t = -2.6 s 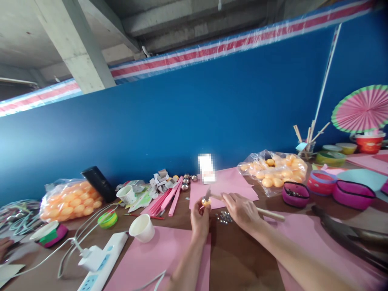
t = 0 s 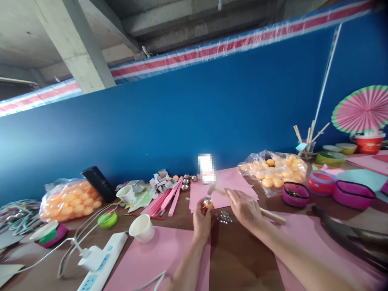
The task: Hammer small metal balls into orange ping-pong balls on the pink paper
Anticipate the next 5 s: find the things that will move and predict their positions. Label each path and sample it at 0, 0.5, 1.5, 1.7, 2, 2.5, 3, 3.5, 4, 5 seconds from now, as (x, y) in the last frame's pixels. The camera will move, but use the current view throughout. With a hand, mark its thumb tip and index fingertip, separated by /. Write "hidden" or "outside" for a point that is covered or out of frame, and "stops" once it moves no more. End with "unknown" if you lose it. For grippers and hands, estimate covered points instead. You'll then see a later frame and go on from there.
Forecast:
small wooden-handled hammer: (246, 204) (243, 205) (245, 205) (252, 201) (259, 202) stops
right hand: (228, 197)/(226, 191) (226, 199)/(223, 194) (228, 197)/(225, 192) (233, 193)/(231, 190) (238, 194)/(237, 193) (239, 194)/(236, 193) (219, 214)/(216, 214) (220, 214)/(220, 218) stops

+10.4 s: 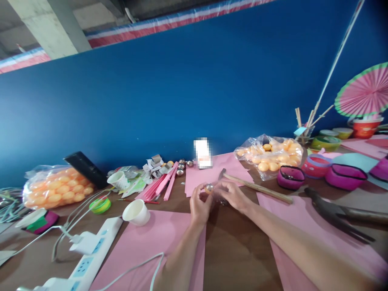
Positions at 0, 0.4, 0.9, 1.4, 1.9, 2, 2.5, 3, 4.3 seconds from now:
orange ping-pong ball with metal studs: (209, 189) (209, 189) (209, 189) (210, 189) (210, 189) (210, 190) (211, 189) (212, 189) (200, 187)
left hand: (212, 194)/(207, 184) (212, 194)/(207, 184) (213, 194)/(208, 184) (213, 194)/(209, 184) (211, 196)/(210, 184) (211, 195)/(210, 183) (210, 196)/(210, 183) (215, 195)/(210, 183) (206, 189)/(200, 181)
right hand: (214, 189)/(213, 192) (215, 190)/(213, 191) (215, 189)/(213, 192) (215, 191)/(213, 192) (216, 192)/(215, 191) (215, 191)/(215, 190) (215, 191)/(215, 188) (216, 188)/(215, 186) (235, 182)/(234, 177)

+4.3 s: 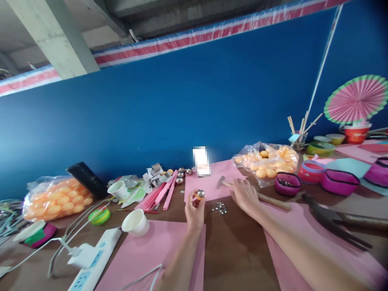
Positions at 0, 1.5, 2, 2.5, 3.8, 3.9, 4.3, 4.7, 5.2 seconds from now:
small wooden-handled hammer: (253, 194) (235, 199) stops
right hand: (234, 189)/(233, 184) (224, 196)/(212, 187) stops

